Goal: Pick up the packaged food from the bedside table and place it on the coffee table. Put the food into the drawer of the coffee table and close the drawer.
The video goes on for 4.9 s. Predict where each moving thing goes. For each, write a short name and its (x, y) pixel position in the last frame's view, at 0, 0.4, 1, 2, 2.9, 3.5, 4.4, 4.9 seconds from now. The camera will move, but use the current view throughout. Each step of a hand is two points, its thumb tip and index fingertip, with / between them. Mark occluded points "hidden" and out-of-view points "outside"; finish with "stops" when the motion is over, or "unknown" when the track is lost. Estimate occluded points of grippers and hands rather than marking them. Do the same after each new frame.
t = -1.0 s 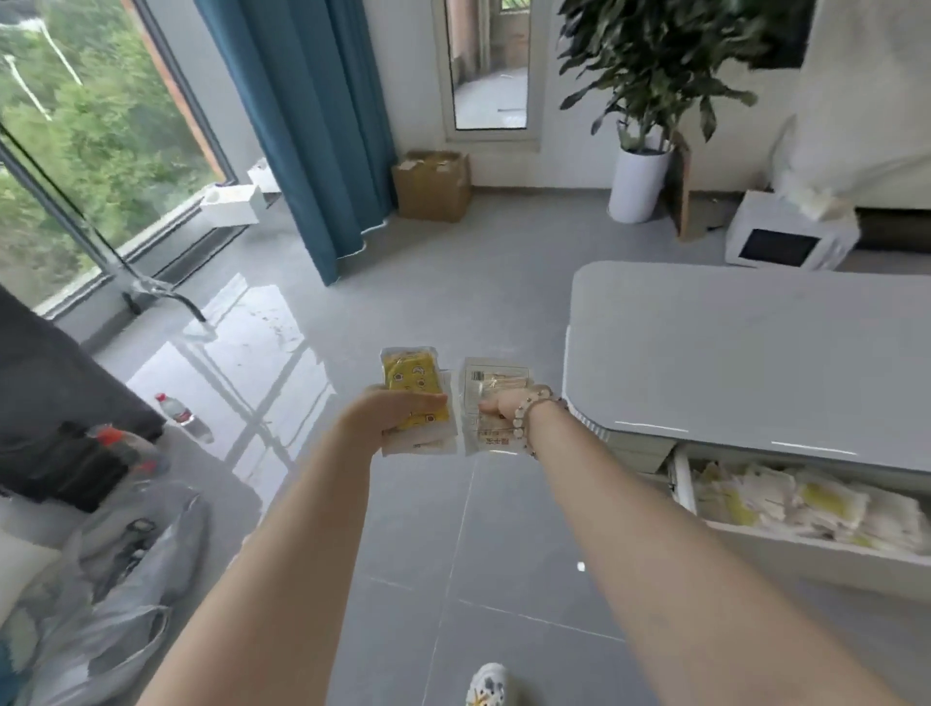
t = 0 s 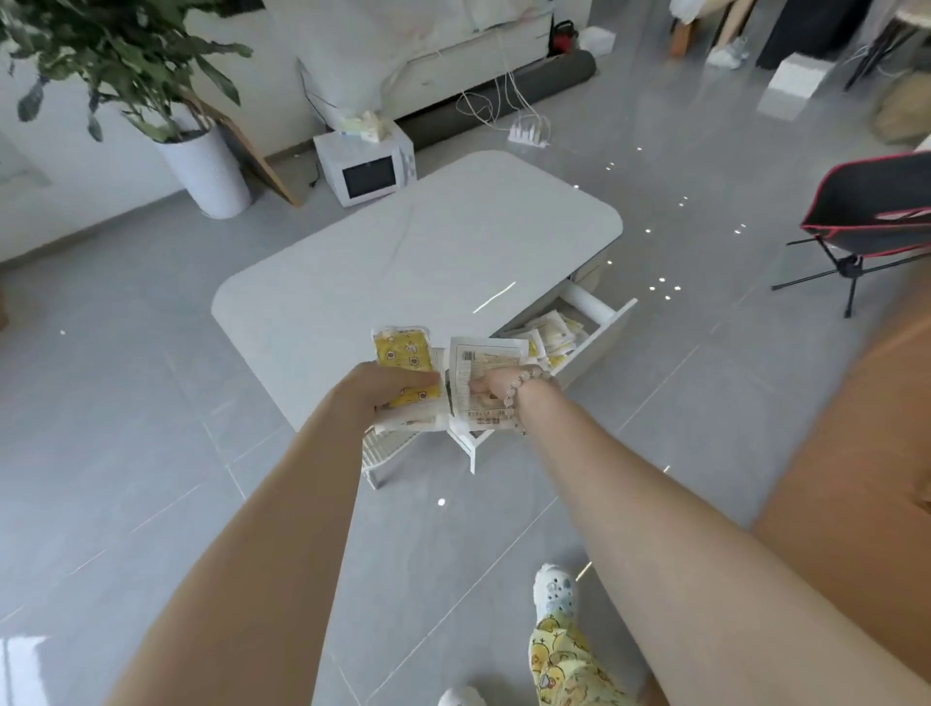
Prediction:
yellow food packets: (409, 376) (501, 303) (571, 257) (541, 273) (529, 346) stops
clear and white food packets: (486, 381) (590, 295) (652, 242) (594, 220) (547, 305) stops
white coffee table drawer: (553, 357) (553, 357) (553, 357) (553, 357) (553, 357) (553, 357) (553, 357) (539, 343)
left hand: (442, 381)/(430, 380) (532, 305)/(518, 306) (601, 257)/(590, 254) (564, 263)/(549, 272) (534, 343)/(528, 346) (531, 342)/(506, 350) (542, 336)/(528, 350) unknown
right hand: (476, 385)/(493, 393) (556, 312)/(557, 339) (619, 262)/(624, 282) (577, 259)/(583, 274) (551, 336)/(552, 339) (553, 336)/(562, 320) (564, 337)/(569, 341) unknown

